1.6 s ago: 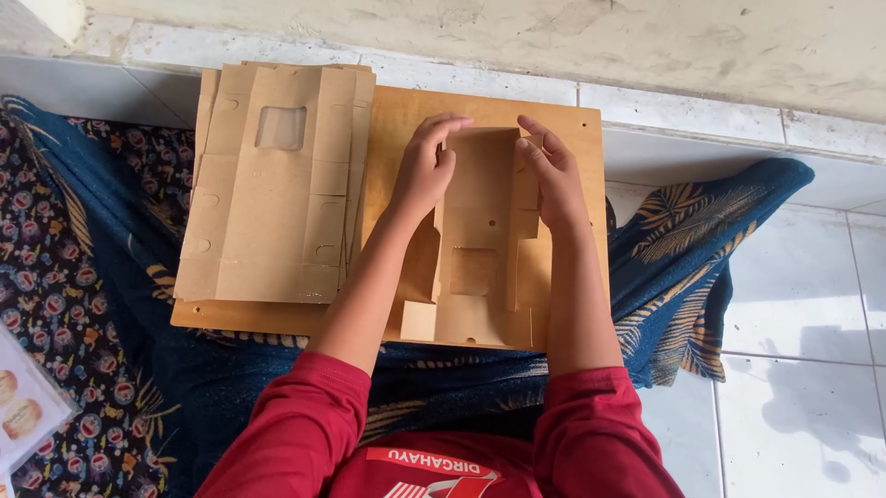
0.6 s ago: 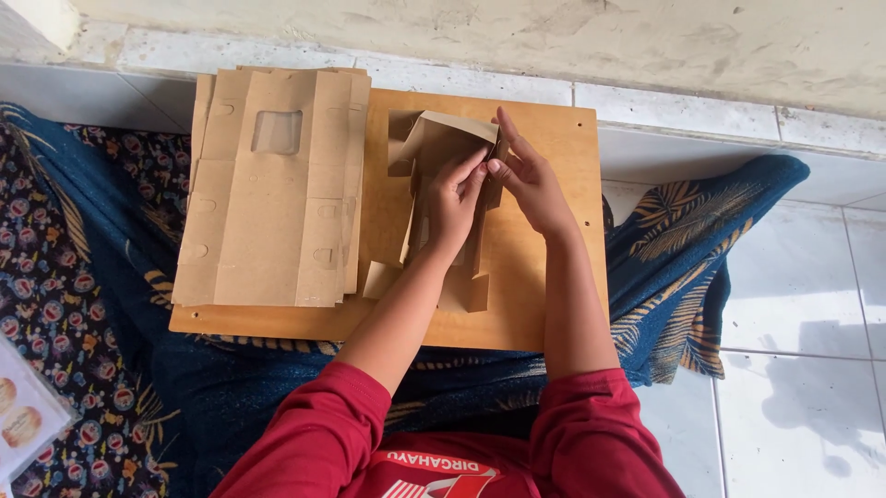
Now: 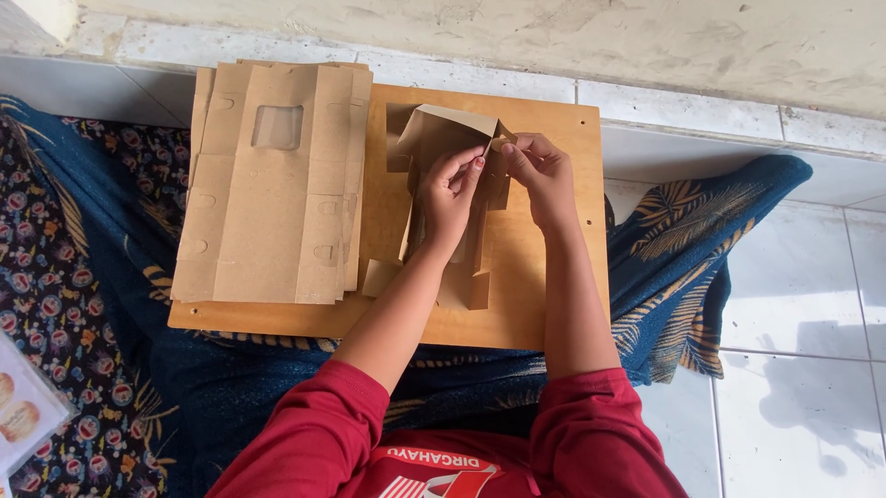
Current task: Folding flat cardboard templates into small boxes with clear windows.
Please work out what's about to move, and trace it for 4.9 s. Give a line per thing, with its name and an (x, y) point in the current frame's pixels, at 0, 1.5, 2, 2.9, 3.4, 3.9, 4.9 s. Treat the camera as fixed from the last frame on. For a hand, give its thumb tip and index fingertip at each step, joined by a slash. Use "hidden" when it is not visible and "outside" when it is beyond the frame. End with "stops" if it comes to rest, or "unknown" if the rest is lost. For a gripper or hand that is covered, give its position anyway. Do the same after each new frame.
brown cardboard window box: (443, 202) (449, 207) (457, 196) (427, 163) (429, 164) (430, 163) (433, 155)
left hand: (478, 161)/(479, 148) (495, 168)/(494, 169) (505, 178)/(505, 144) (465, 134)/(483, 143) (479, 164)/(484, 150) (478, 164)/(480, 153) (474, 159)/(480, 159)
right hand: (506, 150)/(509, 156) (484, 178)/(501, 170) (529, 135)/(535, 118) (492, 166)/(503, 113) (493, 159)/(491, 117) (487, 171)/(508, 129) (504, 145)/(502, 146)

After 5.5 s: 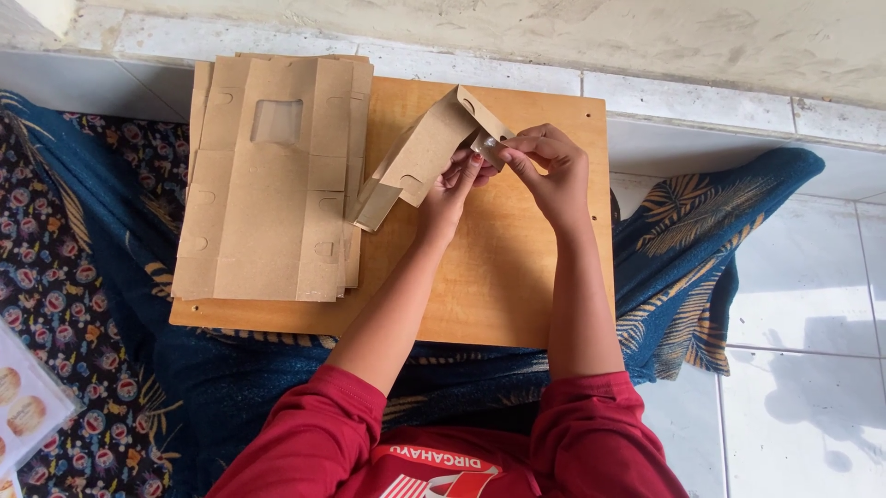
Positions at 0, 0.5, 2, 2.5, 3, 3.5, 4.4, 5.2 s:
brown cardboard window box: (433, 152) (432, 186) (416, 190) (409, 178) (400, 192) (404, 190) stops
left hand: (476, 157)/(482, 155) (487, 184)/(490, 186) (480, 210)/(466, 194) (458, 192)/(430, 172) (470, 199)/(443, 170) (468, 200)/(458, 180) (467, 199)/(443, 170) (473, 200)/(452, 176)
right hand: (500, 150)/(501, 143) (509, 171)/(515, 176) (460, 202)/(496, 150) (454, 205)/(493, 168) (460, 203)/(483, 168) (461, 196)/(483, 176) (478, 192)/(486, 193) (473, 194)/(479, 194)

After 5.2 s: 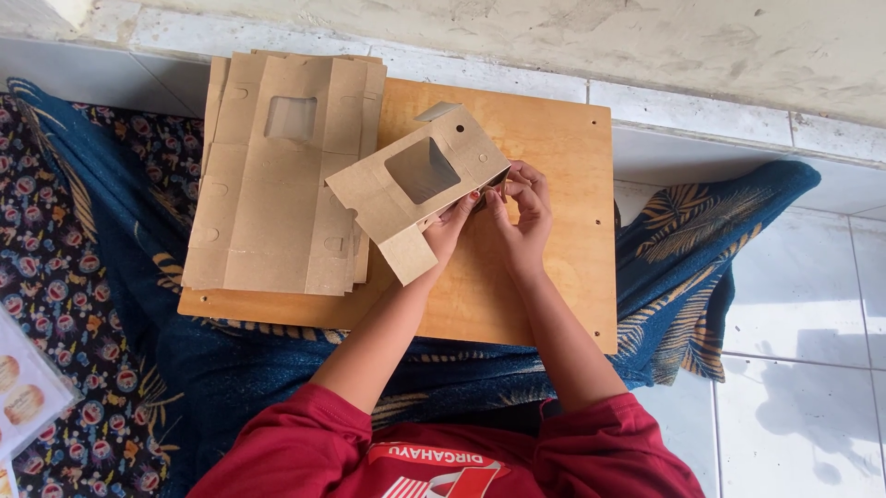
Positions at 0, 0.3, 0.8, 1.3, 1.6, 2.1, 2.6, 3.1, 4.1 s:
brown cardboard window box: (417, 184) (419, 183) (413, 182) (416, 180) (421, 183) (441, 219) (426, 226) (438, 235) (460, 224)
left hand: (484, 201)/(464, 176) (482, 203)/(464, 177) (478, 196)/(461, 173) (486, 202)/(466, 180) (484, 203)/(462, 179) (478, 190)/(474, 188) (458, 207)/(461, 189) (470, 207)/(467, 188) (438, 189)/(451, 179)
right hand: (485, 194)/(492, 193) (485, 192)/(492, 194) (486, 192)/(498, 193) (483, 195)/(497, 198) (484, 197)/(498, 201) (500, 190)/(506, 191) (475, 211)/(487, 206) (494, 223)/(515, 174) (526, 184)/(527, 140)

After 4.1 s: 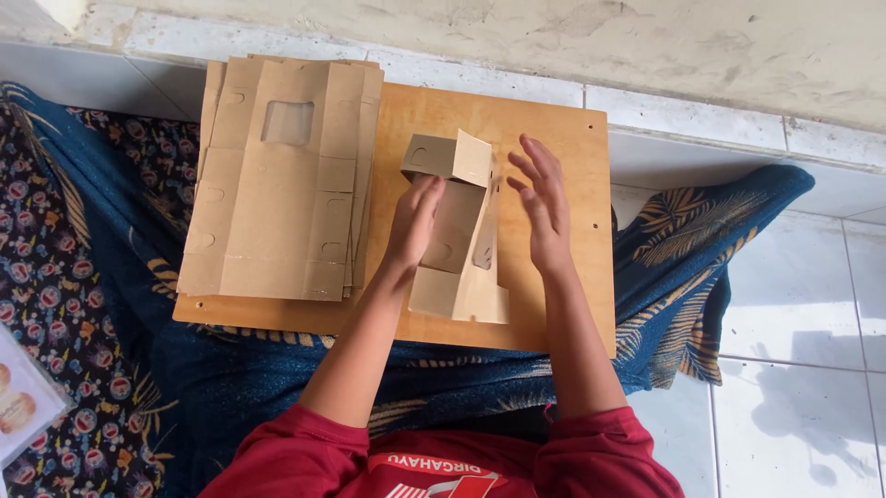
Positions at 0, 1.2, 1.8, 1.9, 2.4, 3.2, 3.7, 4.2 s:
brown cardboard window box: (457, 225) (499, 219) (482, 194) (478, 184) (454, 182) (447, 213) (458, 225) (459, 227)
left hand: (434, 191)/(448, 181) (410, 152)/(431, 168) (442, 185)/(463, 199) (450, 188)/(468, 202) (499, 197)/(468, 235) (483, 191)/(483, 200) (485, 204)/(485, 200) (479, 210)/(475, 207)
right hand: (523, 186)/(523, 142) (528, 204)/(501, 217) (504, 174)/(531, 147) (504, 173)/(521, 150) (493, 199)/(520, 161) (492, 194)/(503, 162) (492, 201)/(492, 186) (506, 190)/(493, 198)

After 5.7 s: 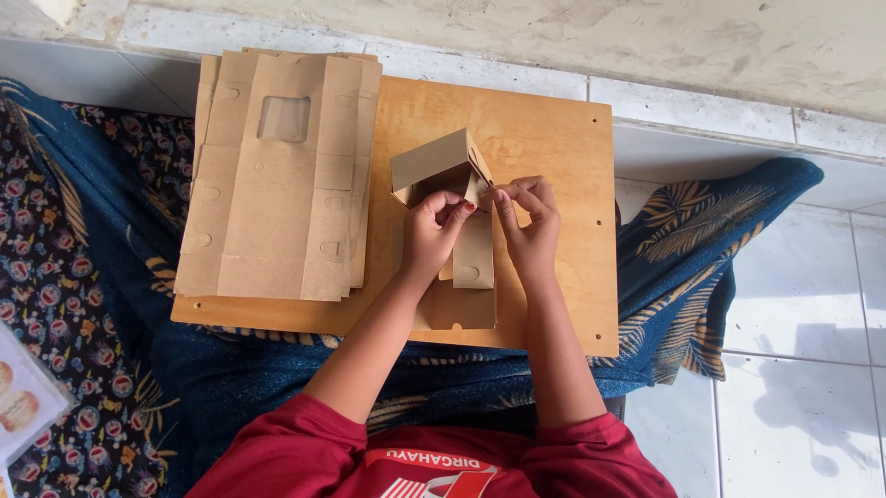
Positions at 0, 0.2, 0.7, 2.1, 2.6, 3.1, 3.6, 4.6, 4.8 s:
left hand: (471, 204)/(469, 208) (471, 203)/(470, 208) (471, 204)/(471, 207) (475, 207)/(473, 210) (478, 209)/(472, 209) (470, 206)/(468, 203) (478, 206)/(472, 188) (483, 215)/(474, 192) (479, 209)/(478, 198)
right hand: (497, 191)/(488, 192) (495, 191)/(489, 192) (495, 191)/(486, 197) (499, 190)/(493, 196) (495, 192)/(491, 194) (489, 198)/(495, 196) (491, 199)/(493, 198) (482, 217)/(489, 215) (483, 210)/(490, 207)

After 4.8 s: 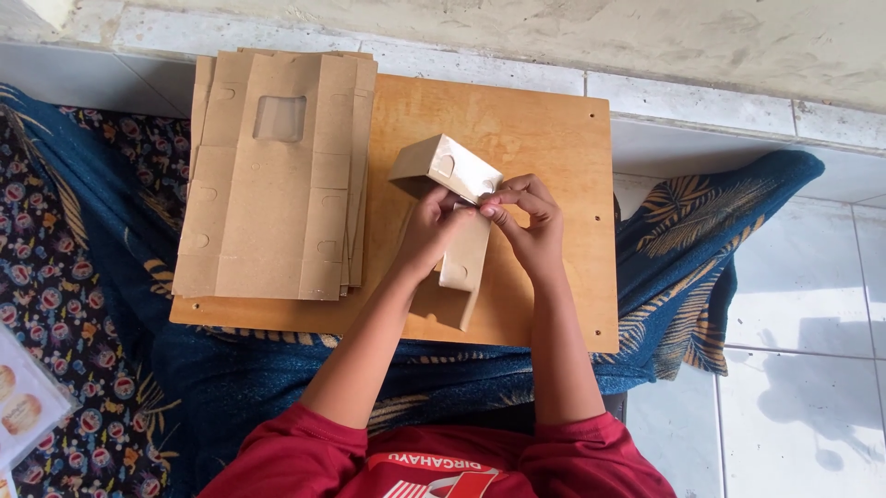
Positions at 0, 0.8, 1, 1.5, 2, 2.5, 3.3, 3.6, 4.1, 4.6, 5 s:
brown cardboard window box: (451, 221) (424, 202) (429, 203) (452, 197) (459, 180) (458, 158) (431, 150) (442, 156) (443, 161) (441, 173) (438, 175)
left hand: (474, 208)/(474, 196) (378, 175)/(403, 154) (392, 169)/(424, 147) (414, 183)/(472, 165) (393, 171)/(467, 152) (423, 190)/(446, 167) (426, 181)/(433, 164) (464, 199)/(464, 187) (458, 194)/(468, 182) (462, 203)/(460, 207) (462, 204)/(456, 208)
right hand: (479, 209)/(486, 205) (507, 257)/(488, 161) (472, 225)/(491, 160) (500, 207)/(503, 156) (507, 194)/(519, 152) (454, 237)/(488, 167) (481, 226)/(470, 161) (475, 210)/(491, 161) (490, 201)/(502, 191) (483, 206)/(482, 195) (477, 207)/(474, 199)

